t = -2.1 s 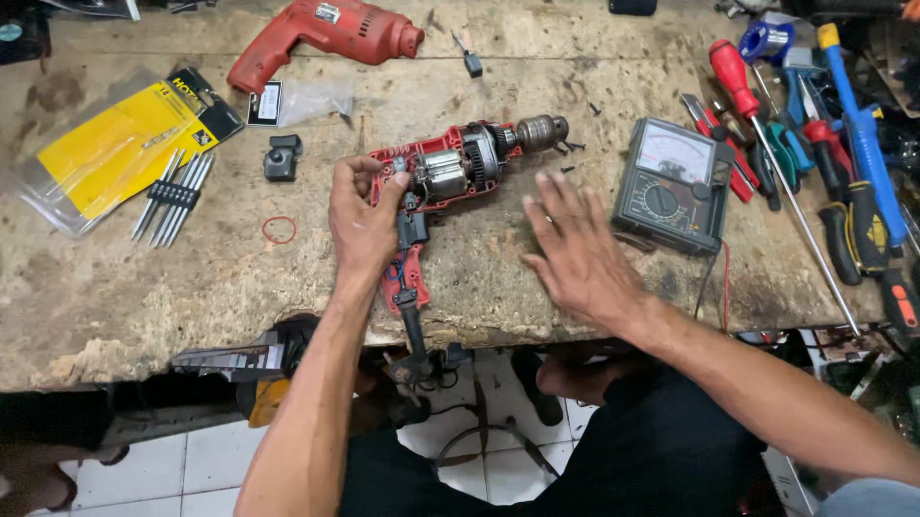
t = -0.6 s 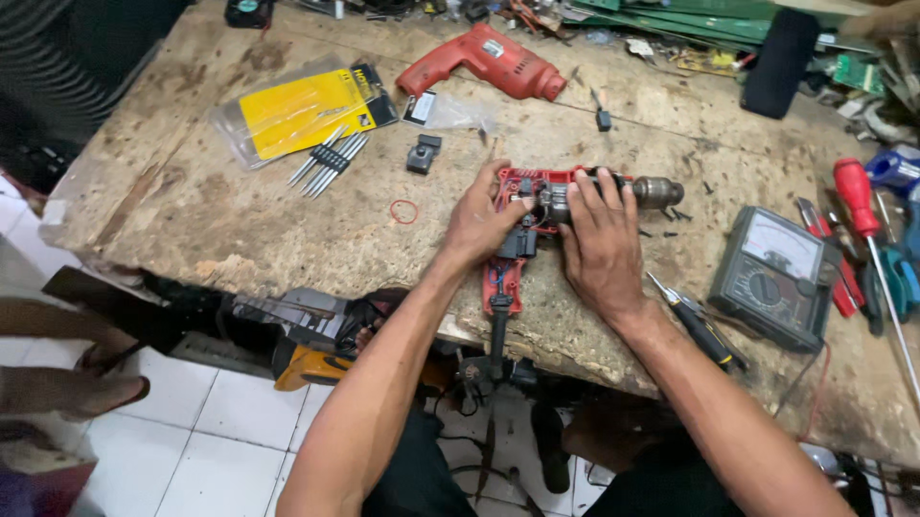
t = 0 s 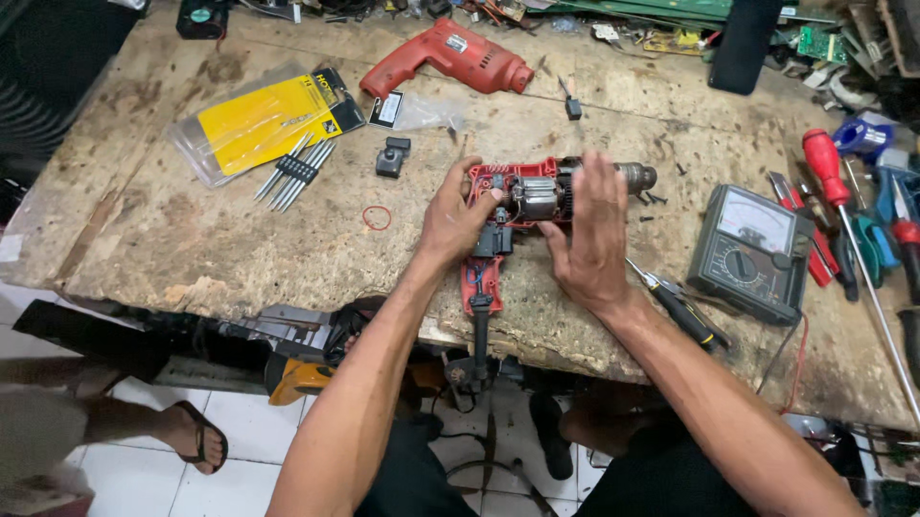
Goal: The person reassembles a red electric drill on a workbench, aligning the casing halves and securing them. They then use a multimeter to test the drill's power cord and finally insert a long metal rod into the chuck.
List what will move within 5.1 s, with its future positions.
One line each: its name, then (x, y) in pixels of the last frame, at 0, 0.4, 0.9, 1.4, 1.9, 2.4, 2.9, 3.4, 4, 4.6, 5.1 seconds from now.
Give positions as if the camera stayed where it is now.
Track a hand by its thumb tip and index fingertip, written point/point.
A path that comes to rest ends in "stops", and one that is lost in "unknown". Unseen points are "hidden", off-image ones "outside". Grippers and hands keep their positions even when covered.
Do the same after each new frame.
left hand: (497, 195)/(480, 159) (499, 194)/(480, 157) (500, 199)/(479, 156) (501, 196)/(475, 155) (502, 186)/(478, 154) (503, 187)/(483, 149) (490, 182)/(470, 158) (480, 253)/(472, 216) (483, 252)/(473, 219) (482, 214)/(476, 204) (504, 214)/(487, 197)
right hand: (545, 222)/(573, 168) (527, 230)/(546, 182) (528, 227)/(551, 175) (529, 226)/(556, 172) (523, 231)/(548, 179) (523, 230)/(549, 178) (564, 247)/(574, 187) (614, 284)/(622, 245) (523, 384)/(522, 371) (503, 420)/(496, 440) (530, 400)/(540, 401)

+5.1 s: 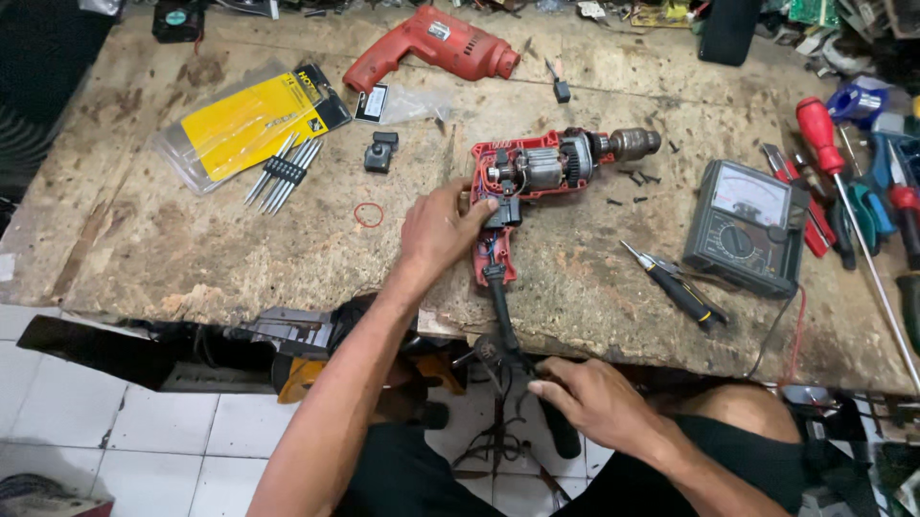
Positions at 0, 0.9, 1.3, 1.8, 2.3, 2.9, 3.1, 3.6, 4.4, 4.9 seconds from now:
left hand: (496, 201)/(478, 184) (503, 162)/(481, 146) (511, 168)/(482, 148) (514, 175)/(482, 145) (518, 164)/(477, 139) (507, 172)/(478, 134) (512, 168)/(481, 137) (517, 174)/(485, 135) (511, 168)/(483, 131) (494, 187)/(483, 169)
right hand: (531, 386)/(541, 385) (536, 201)/(554, 141) (532, 205)/(554, 144) (530, 206)/(557, 145) (532, 206)/(555, 146) (532, 206)/(555, 149) (533, 206)/(556, 148) (533, 205)/(555, 148) (533, 206)/(549, 158) (533, 204)/(551, 161)

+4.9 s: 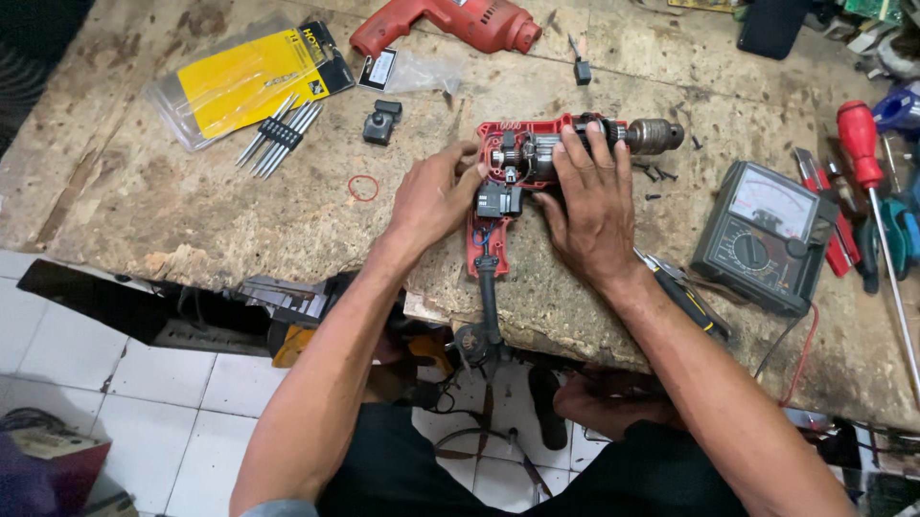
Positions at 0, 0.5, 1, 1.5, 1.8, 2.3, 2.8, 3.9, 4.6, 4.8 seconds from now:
left hand: (492, 173)/(484, 152) (508, 157)/(485, 130) (511, 158)/(487, 128) (504, 149)/(488, 118) (506, 148)/(489, 119) (508, 147)/(488, 112) stops
right hand: (532, 195)/(554, 150) (532, 192)/(553, 147) (533, 192)/(554, 145) (532, 193)/(553, 146) (532, 196)/(569, 135) (531, 203)/(540, 165) stops

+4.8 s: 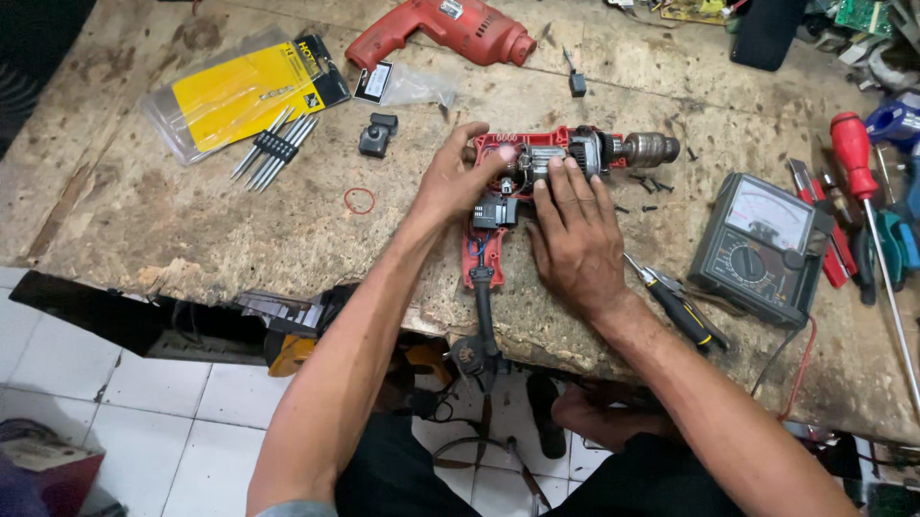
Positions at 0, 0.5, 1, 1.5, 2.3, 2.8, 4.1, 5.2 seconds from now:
red electric drill body with motor and cord: (535, 167) (531, 167) (533, 167) (534, 164) (534, 165) (533, 164) (532, 168) (514, 195)
red drill casing half: (443, 20) (443, 20) (443, 20) (443, 20) (443, 20) (443, 20) outside (550, 130)
left hand: (507, 156)/(483, 127) (507, 163)/(489, 129) (499, 183)/(489, 128) (500, 175)/(486, 123) (507, 150)/(500, 146) (509, 188)/(494, 122) (495, 185)/(476, 143) (447, 162)/(459, 145)
right hand: (526, 221)/(535, 181) (524, 221)/(535, 184) (527, 221)/(535, 184) (527, 221)/(535, 183) (526, 221)/(536, 183) (526, 222)/(534, 183) outside (606, 175)/(611, 81)

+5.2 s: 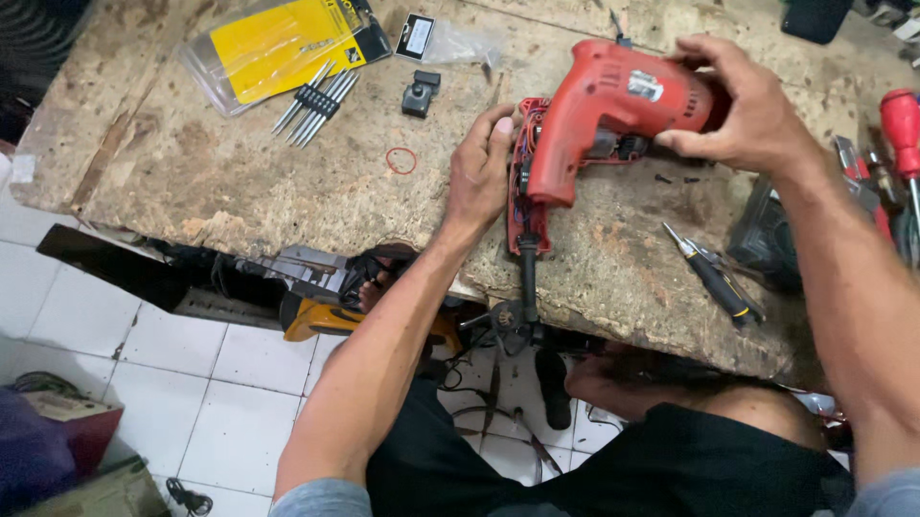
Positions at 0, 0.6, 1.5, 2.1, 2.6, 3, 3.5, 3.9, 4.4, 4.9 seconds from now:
red electric drill body with motor and cord: (563, 161) (582, 134) (581, 139) (583, 139) (579, 140) (595, 147) (572, 165) (575, 167) (580, 176) (579, 177)
red drill casing half: (615, 92) outside (531, 18) (524, 19) (528, 5) (602, 81) (575, 130) (582, 130) (613, 136) (625, 138)
left hand: (504, 122)/(514, 106) (525, 137)/(527, 115) (526, 128)/(527, 109) (520, 140)/(515, 135) (530, 228)/(531, 126) (465, 135)/(481, 117) (540, 159)/(533, 126) (545, 168)/(534, 127) (604, 195)/(640, 84) (600, 185)/(633, 103)
right hand: (664, 142)/(680, 42) (606, 53)/outside (650, 168)/(653, 101) (593, 61)/outside (542, 55)/outside (637, 137)/(635, 35) (602, 183)/(601, 80) (637, 148)/(643, 60) (662, 239)/(696, 176) (631, 249)/(650, 204)

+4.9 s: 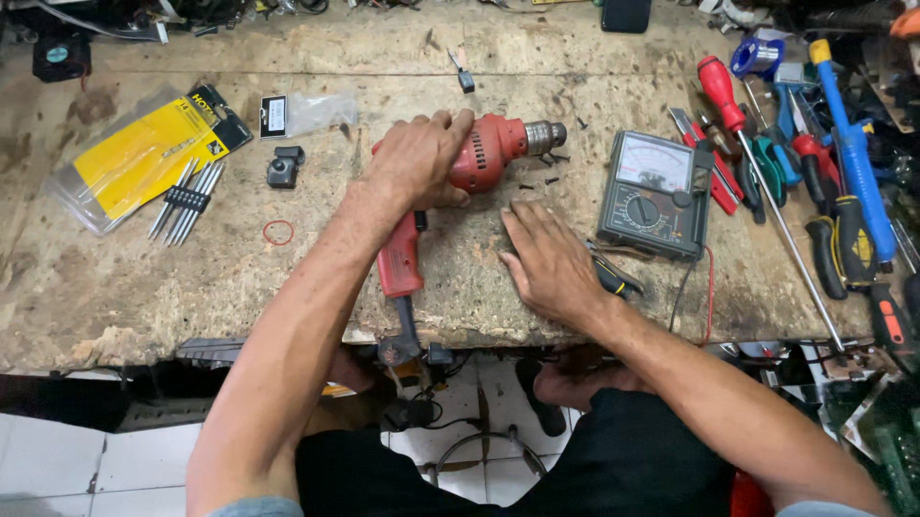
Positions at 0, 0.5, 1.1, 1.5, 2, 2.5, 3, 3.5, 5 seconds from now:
red drill casing half: (463, 161) (461, 159) (464, 163) (438, 174) (438, 174) (413, 174) stops
left hand: (463, 205)/(466, 127) (461, 201)/(461, 127) (464, 207)/(463, 120) (501, 88)/(467, 72) (429, 121)/(419, 104) (385, 193)/(384, 196) (381, 197)/(380, 194) (383, 187)/(386, 191) (384, 184)/(380, 182)
right hand: (500, 256)/(502, 213) (501, 254)/(502, 215) (503, 257)/(504, 223) (505, 258)/(502, 222) (504, 257)/(504, 221) (453, 96)/(463, 75) (385, 33)/(392, 19) (402, 123)/(435, 145) (431, 106)/(429, 100)

